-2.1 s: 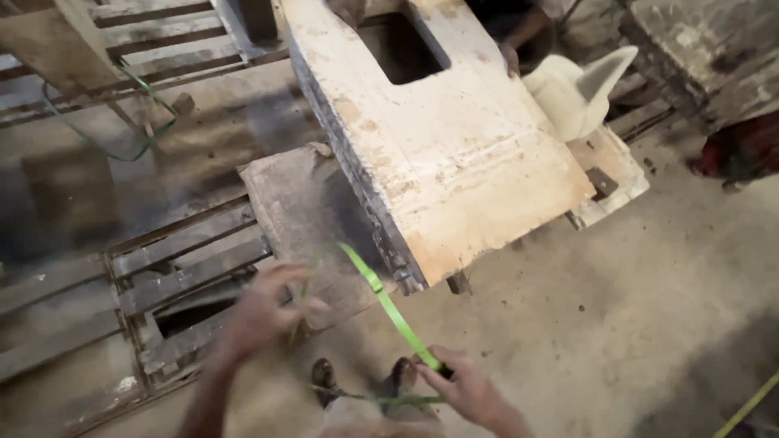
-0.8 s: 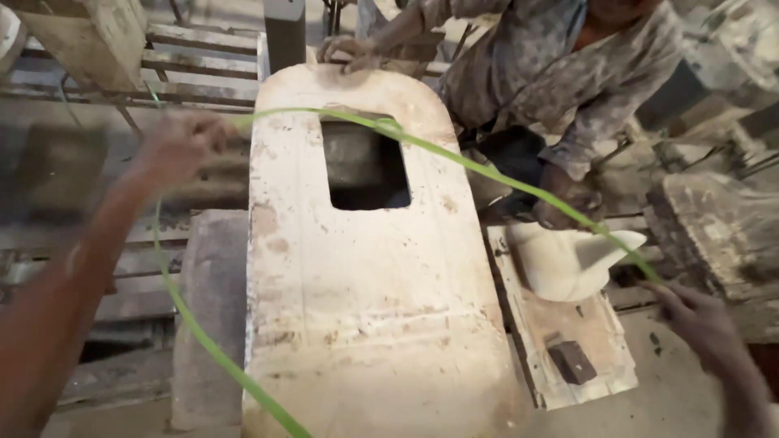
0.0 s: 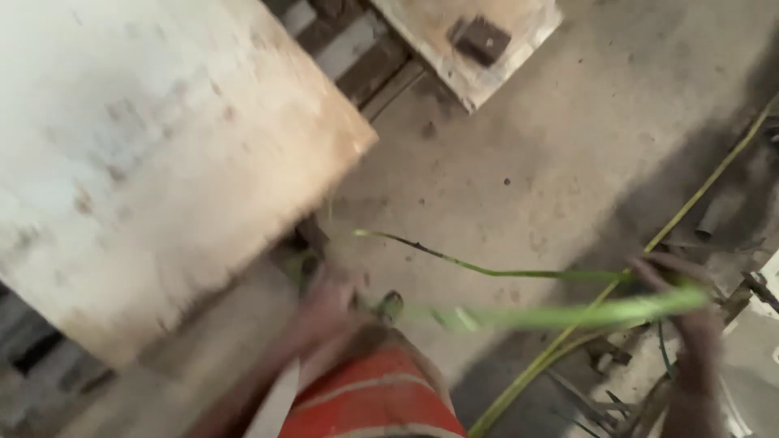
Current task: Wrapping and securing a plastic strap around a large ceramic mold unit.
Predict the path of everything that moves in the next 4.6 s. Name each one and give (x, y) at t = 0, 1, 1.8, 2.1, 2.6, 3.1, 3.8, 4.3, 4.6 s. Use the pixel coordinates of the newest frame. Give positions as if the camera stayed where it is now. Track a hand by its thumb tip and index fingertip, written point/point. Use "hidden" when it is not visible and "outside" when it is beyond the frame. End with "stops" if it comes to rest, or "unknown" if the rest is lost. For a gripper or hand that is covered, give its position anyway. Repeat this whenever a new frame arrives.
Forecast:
green plastic strap loop: (469, 319) (416, 286) (422, 273) (446, 248) (442, 247) (425, 260) (414, 241) (431, 225) (436, 227)
left hand: (366, 302)/(364, 281) (385, 278)/(383, 267) (436, 275)/(437, 266) (450, 281)/(434, 272) (450, 273)/(435, 271) (414, 260)/(406, 267) (414, 267)/(402, 285) (428, 255)/(418, 279) (431, 263)/(421, 280)
right hand: (635, 262)/(634, 254) (439, 300)/(440, 295) (433, 276)/(423, 279) (438, 288)/(428, 290) (437, 287)/(429, 286) (417, 262)/(415, 257) (409, 287)/(416, 285) (416, 292)/(421, 297) (418, 295)/(419, 291)

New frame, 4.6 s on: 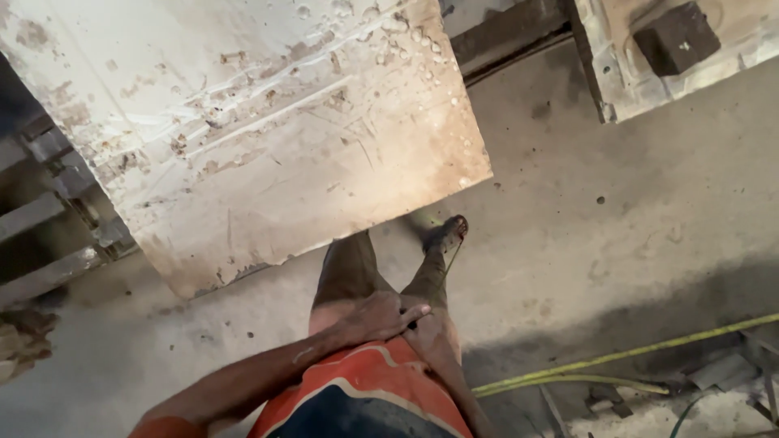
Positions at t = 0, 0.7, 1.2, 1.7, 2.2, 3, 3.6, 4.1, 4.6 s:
green plastic strap loop: (448, 268) (421, 234) (548, 255) (311, 86) outside outside outside (301, 234) (290, 254)
left hand: (421, 312)/(407, 315) (424, 286)/(409, 251) (433, 272)/(427, 262) outside outside outside (106, 224)/(102, 207) (166, 241)/(147, 225) (194, 260)/(175, 245)
right hand: (400, 322)/(403, 316) (435, 258)/(434, 253) (695, 277)/(702, 260) outside outside outside (558, 23)/(554, 6) (503, 130)/(506, 120) (399, 208)/(394, 205)

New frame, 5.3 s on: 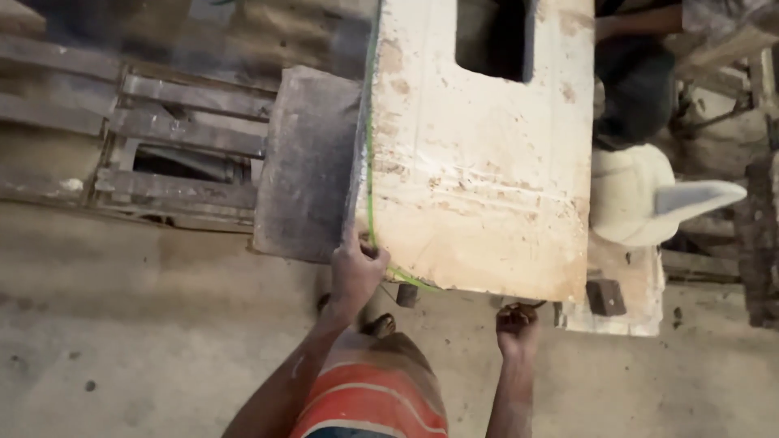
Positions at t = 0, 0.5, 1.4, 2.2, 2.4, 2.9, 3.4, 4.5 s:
green plastic strap loop: (396, 273) (394, 235) (402, 279) (414, 284) (415, 283) (354, 206) (378, 267) (370, 194)
left hand: (384, 247)/(367, 227) (377, 249)/(356, 226) (365, 247)/(351, 234) (402, 235)/(383, 216) (399, 233)/(378, 219) (366, 229)/(347, 228) (377, 235)/(352, 233) (361, 248)/(330, 231)
right hand: (529, 308)/(524, 312) (539, 312)/(535, 312) (465, 294)/(458, 298) (555, 319)/(557, 314) (550, 316)/(549, 305) (533, 300)/(523, 301) (508, 318)/(498, 317) (384, 272)/(388, 257)

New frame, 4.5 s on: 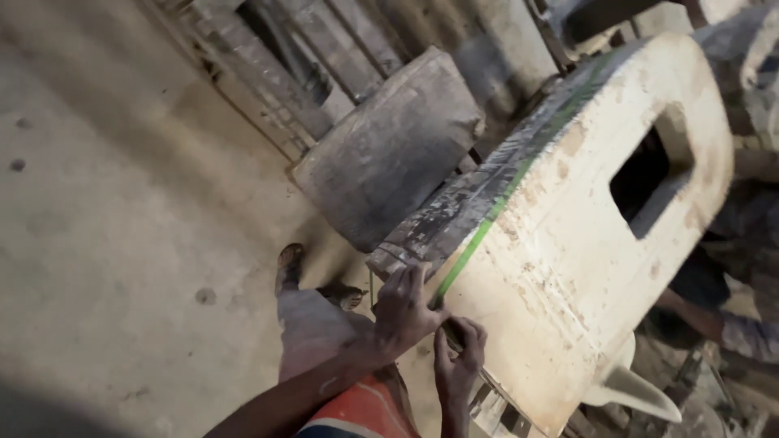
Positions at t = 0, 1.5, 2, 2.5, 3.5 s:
green plastic strap loop: (469, 249) outside (474, 82) (491, 149) (275, 143)
left hand: (442, 299)/(429, 268) (633, 307)/(623, 308) (335, 119)/(333, 120) (305, 192)/(309, 193) (318, 244)/(317, 252)
right hand: (441, 328)/(455, 318) outside (575, 393)/(581, 390) (598, 433)/outside (549, 350)/(598, 341)

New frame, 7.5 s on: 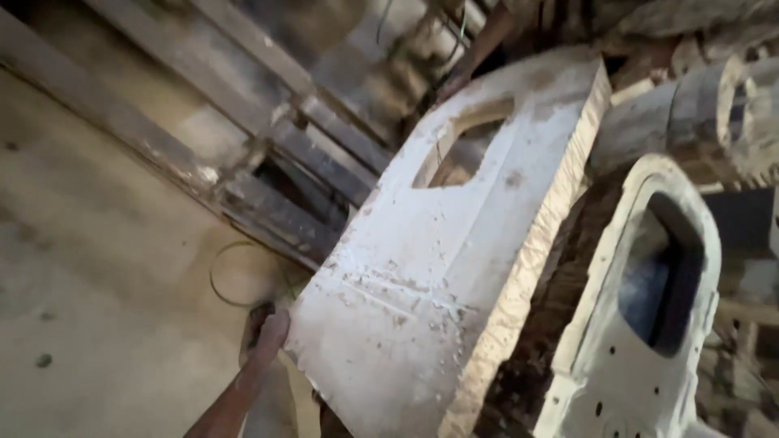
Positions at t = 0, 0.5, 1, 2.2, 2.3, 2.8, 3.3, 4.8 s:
green plastic strap loop: (243, 270) (243, 270) (243, 270) (243, 270) (243, 270) (243, 270) (243, 270) outside
white plaster mold lid with rectangular opening: (444, 249) (437, 249) (398, 211) (311, 146) (300, 150) (266, 160) (242, 168) (367, 135)
left hand: (286, 307)/(285, 315) (276, 305)/(274, 319) (258, 287)/(261, 284) (150, 103)/(152, 105) (147, 90)/(151, 92) (177, 72)/(198, 80) (10, 101)/(22, 107) unknown

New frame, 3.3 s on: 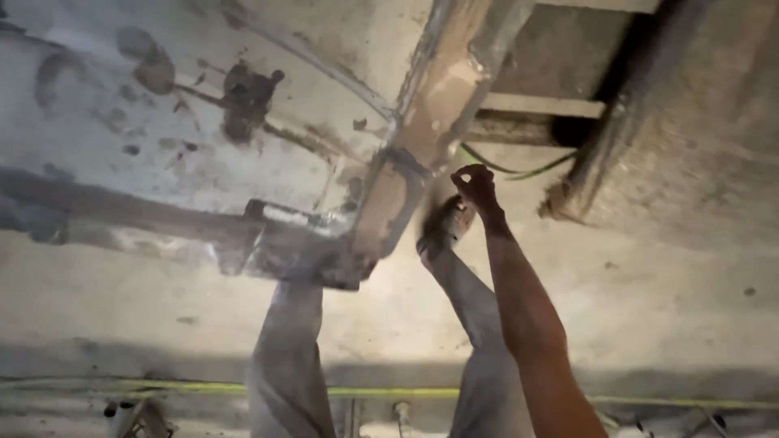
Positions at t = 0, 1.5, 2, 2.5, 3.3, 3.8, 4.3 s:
green plastic strap loop: (505, 170) (495, 331) (685, 333) hidden hidden hidden outside
white plaster mold lid with rectangular opening: (231, 109) outside stops
right hand: (455, 174)/(459, 172) outside unknown

